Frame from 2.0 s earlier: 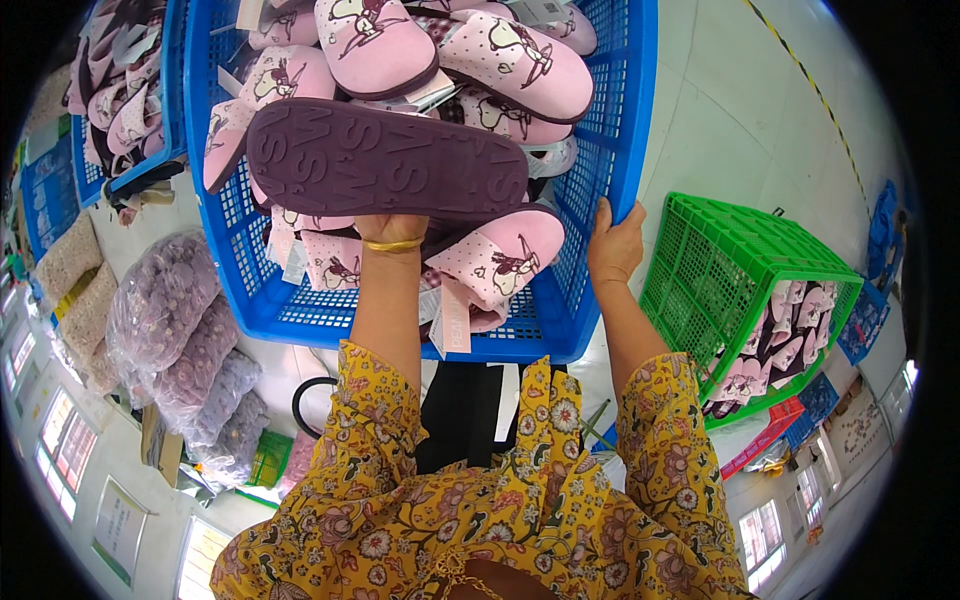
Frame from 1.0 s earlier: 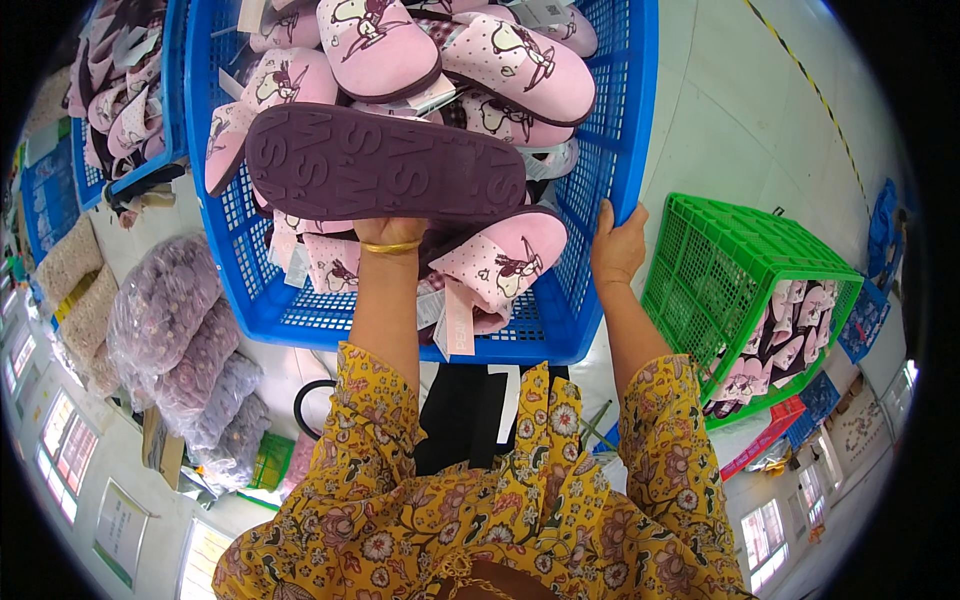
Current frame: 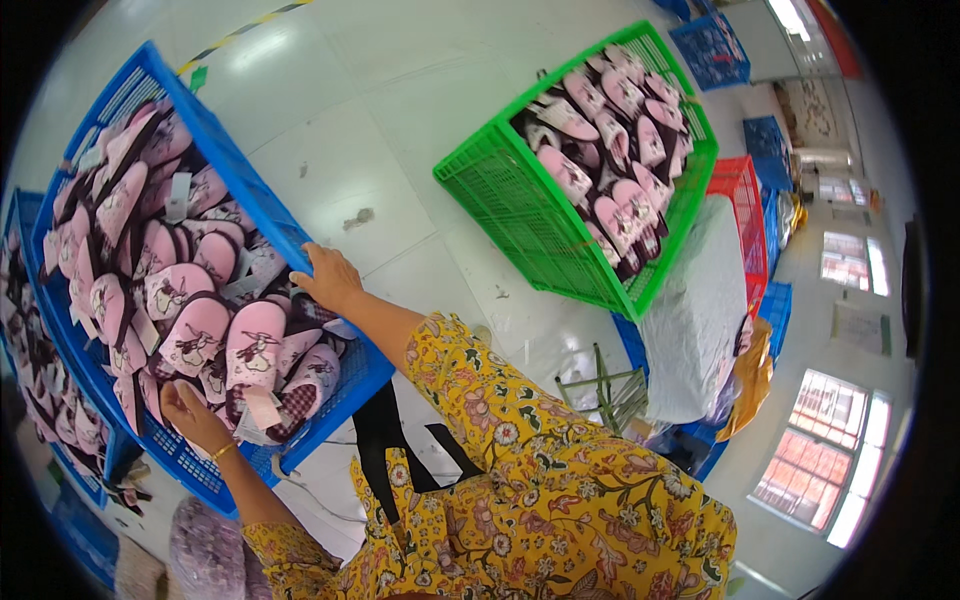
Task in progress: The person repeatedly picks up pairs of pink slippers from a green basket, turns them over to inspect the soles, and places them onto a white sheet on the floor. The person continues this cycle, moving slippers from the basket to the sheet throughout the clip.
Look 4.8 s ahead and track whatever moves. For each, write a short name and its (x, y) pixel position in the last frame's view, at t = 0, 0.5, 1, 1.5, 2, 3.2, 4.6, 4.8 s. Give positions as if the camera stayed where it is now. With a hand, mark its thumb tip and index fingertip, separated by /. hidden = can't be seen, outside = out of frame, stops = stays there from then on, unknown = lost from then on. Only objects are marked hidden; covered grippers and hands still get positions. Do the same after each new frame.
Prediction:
pink slipper with purple sole: hidden hidden (659, 194) (659, 194) (646, 194) (652, 211) (654, 164) (654, 164)
pink slipper with purple sole: hidden hidden (664, 181) (664, 181) (664, 181) (664, 181) (649, 183) (643, 187)
left hand: (181, 383)/(173, 380) (441, 320)/(436, 317) (555, 266)/(548, 264) (562, 227)/(554, 226) stops
right hand: (301, 276)/(314, 250) (529, 341)/(530, 334) (600, 326)/(598, 326) (649, 244)/(648, 243) (648, 194)/(645, 185) (660, 224)/(652, 226) (652, 188)/(653, 186) (641, 193)/(643, 192)

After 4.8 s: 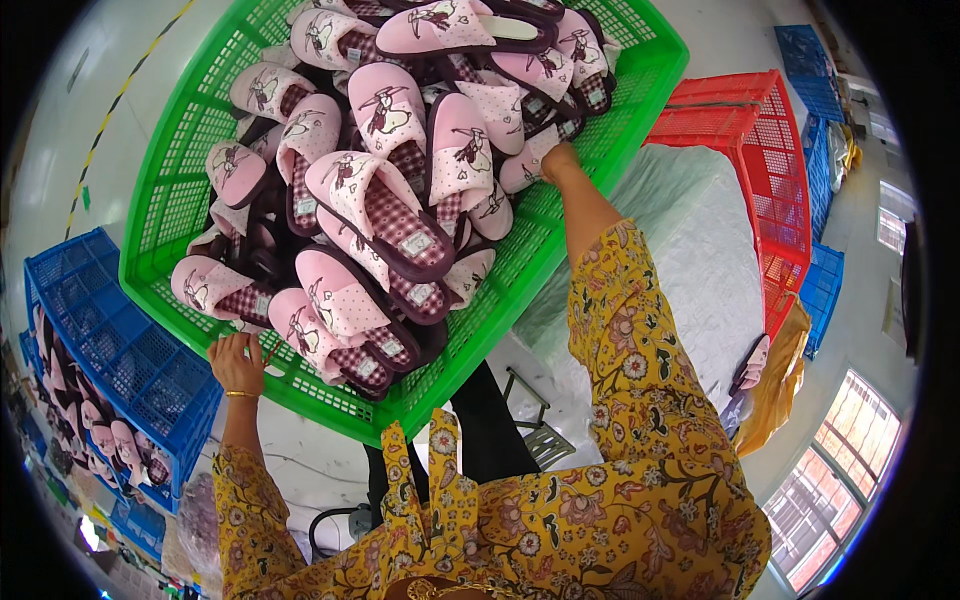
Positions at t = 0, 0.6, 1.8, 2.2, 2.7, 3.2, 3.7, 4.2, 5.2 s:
pink slipper with purple sole: (533, 159) (537, 177) (460, 257) (455, 251) (455, 251) hidden hidden hidden hidden
pink slipper with purple sole: hidden hidden hidden hidden hidden (351, 213) (342, 214) (399, 235) (377, 266)
left hand: (250, 339)/(246, 342) (253, 340)/(249, 343) (264, 338)/(258, 343) (257, 344)/(254, 342) (236, 320)/(236, 326) (241, 322)/(240, 332) (240, 322)/(241, 331) (241, 320)/(241, 327) (188, 289)/(178, 284)
right hand: (534, 168)/(545, 162) (551, 172)/(567, 179) (486, 249)/(498, 242) (520, 202)/(529, 201) (277, 257)/(277, 236) (301, 186)/(324, 177) (337, 211)/(342, 192) (425, 246)/(419, 232) (333, 271)/(331, 231)

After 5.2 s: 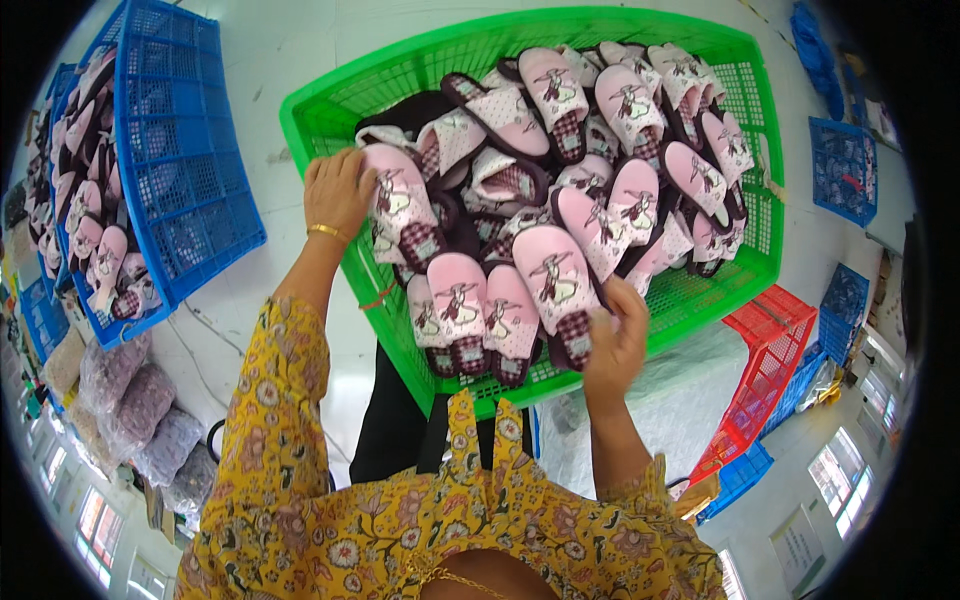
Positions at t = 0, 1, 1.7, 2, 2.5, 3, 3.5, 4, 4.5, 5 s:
pink slipper with purple sole: (590, 232) (590, 232) (590, 232) (590, 232) (590, 232) (590, 232) (590, 232) (573, 210) (694, 376) (686, 460)
pink slipper with purple sole: hidden (571, 130) (571, 127) (609, 128) (538, 103) (498, 121) (455, 174) (527, 233) (649, 403) (676, 444)
left hand: (368, 172)/(356, 157) (368, 178)/(358, 170) (362, 177)/(353, 172) (365, 175)/(356, 171) (367, 174)/(357, 171) (365, 177)/(355, 173) (362, 177)/(351, 172) (363, 170)/(352, 165) (362, 177)/(351, 170) (362, 283)/(365, 281)
right hand: (597, 306)/(614, 281) (452, 198)/(465, 184) (566, 140)/(581, 135) (628, 136)/(638, 126) (537, 72)/(540, 58) (511, 131)/(530, 138) (502, 165)/(499, 163) (544, 212)/(544, 205) (655, 388)/(658, 376) (680, 452)/(679, 451)

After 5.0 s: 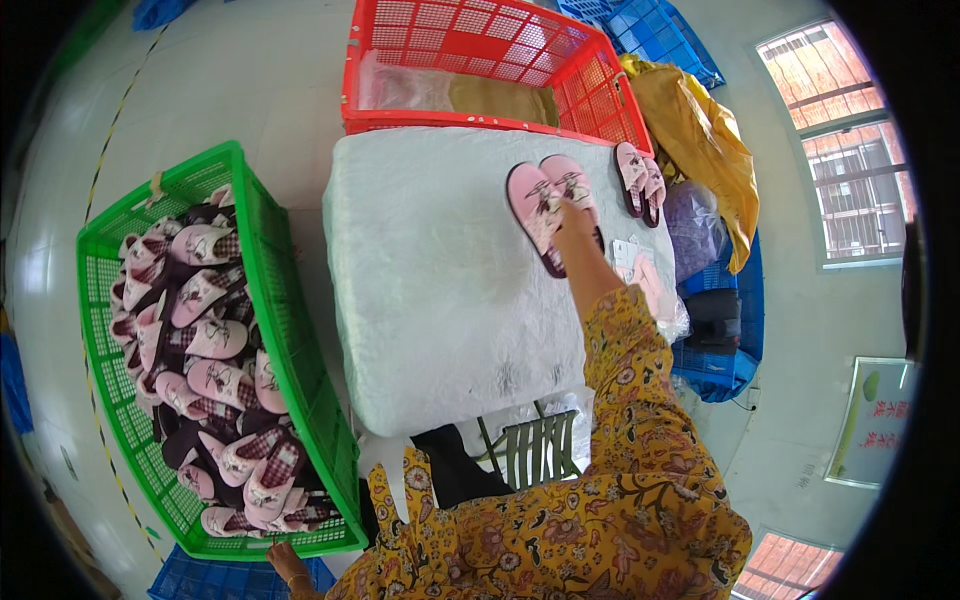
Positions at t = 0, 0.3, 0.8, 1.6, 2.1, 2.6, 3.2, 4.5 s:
pink slipper with purple sole: (571, 195) (614, 167) stops
pink slipper with purple sole: (538, 216) (585, 176) stops
pink slipper with purple sole: (195, 408) (195, 408) (195, 408) (195, 408) (202, 397) (180, 454) (185, 409) (538, 161)
pink slipper with purple sole: (186, 394) (186, 394) (186, 394) (186, 394) (186, 394) (186, 394) (179, 383) (572, 149)
left hand: (286, 547)/(286, 545) (298, 550)/(300, 552) (291, 531)/(287, 526) (231, 533)/(231, 533) (229, 535)/(227, 536) (229, 537)/(227, 537) (228, 536)/(228, 537) (277, 533)/(278, 535)
right hand: (561, 198)/(565, 194) (602, 179)/(604, 175) (463, 277)/(460, 274) (208, 422)/(209, 415) (208, 399)/(208, 393) (191, 448)/(184, 449) (194, 396)/(182, 377) (563, 158)/(579, 144)

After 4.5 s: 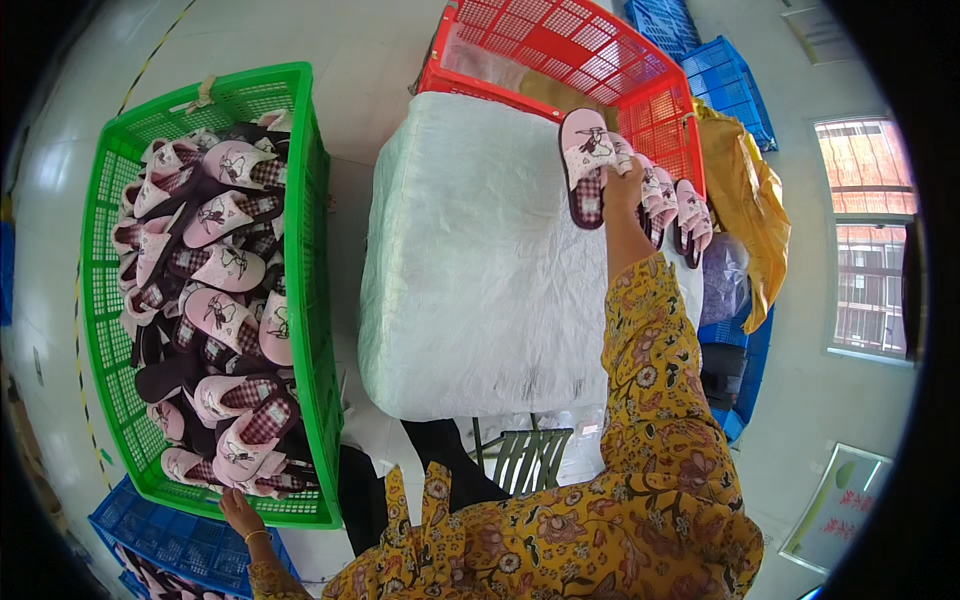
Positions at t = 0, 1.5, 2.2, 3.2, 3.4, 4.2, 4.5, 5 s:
pink slipper with purple sole: (278, 322) (258, 283) (259, 293) (227, 306) (186, 314) (486, 168) (564, 138) (543, 148)
pink slipper with purple sole: (168, 376) (168, 376) (167, 370) (169, 362) (161, 364) (437, 205) (522, 146) (511, 144)
left hand: (233, 491)/(234, 493) (178, 472)/(176, 471) (172, 381)/(177, 387) (181, 402)/(179, 394) (190, 408)/(182, 401) (333, 414)/(303, 388) (351, 416)/(328, 393) (270, 425)/(258, 418)
right hand: (609, 168)/(626, 159) (248, 306)/(257, 278) (249, 312)/(255, 286) (232, 319)/(236, 302) (188, 351)/(194, 310) (461, 196)/(479, 178) (535, 143)/(556, 137) (436, 250)/(443, 233)

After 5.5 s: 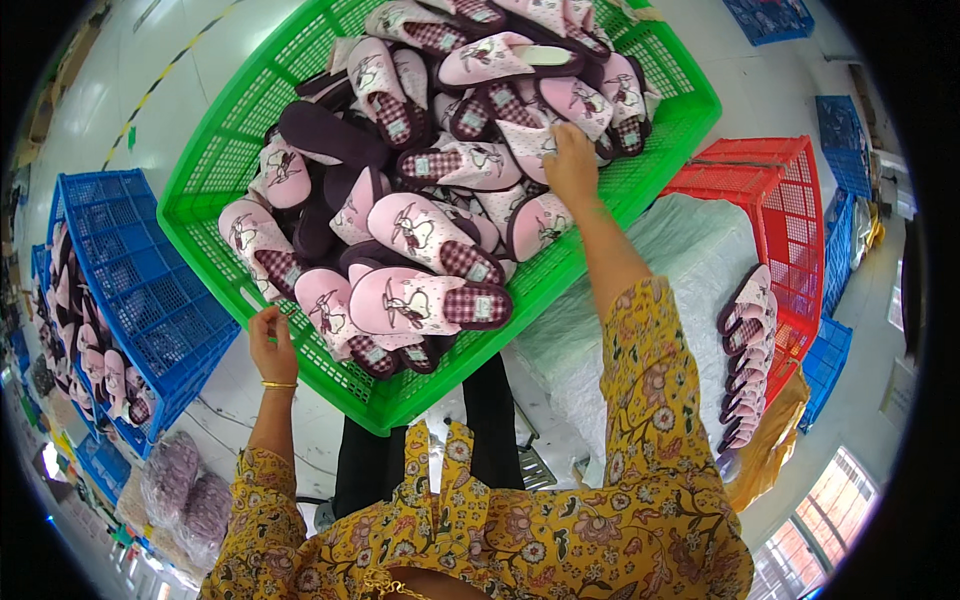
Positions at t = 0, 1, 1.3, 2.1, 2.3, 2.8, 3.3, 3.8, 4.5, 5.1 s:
pink slipper with purple sole: (523, 132) (508, 129) (529, 124) (538, 166) (538, 166) (535, 178) stops
pink slipper with purple sole: (459, 165) (459, 165) (476, 165) (474, 155) (457, 156) (470, 146) (484, 143) (511, 158) (492, 105) (486, 151)
left hand: (283, 317)/(279, 310) (415, 164)/(413, 157) (457, 171)/(444, 168) (461, 166)/(453, 172) (460, 161)/(453, 165) (461, 153)/(458, 156) (480, 164)/(481, 164) (505, 156)/(495, 158) (473, 139)/(480, 130) (461, 181)/(471, 173)
right hand: (554, 154)/(555, 134) (546, 129)/(542, 144) (555, 140)/(553, 151) (556, 167)/(553, 171) (575, 180)/(577, 180) (571, 207)/(578, 201) (569, 211)/(577, 213) (563, 211)/(574, 216) stops

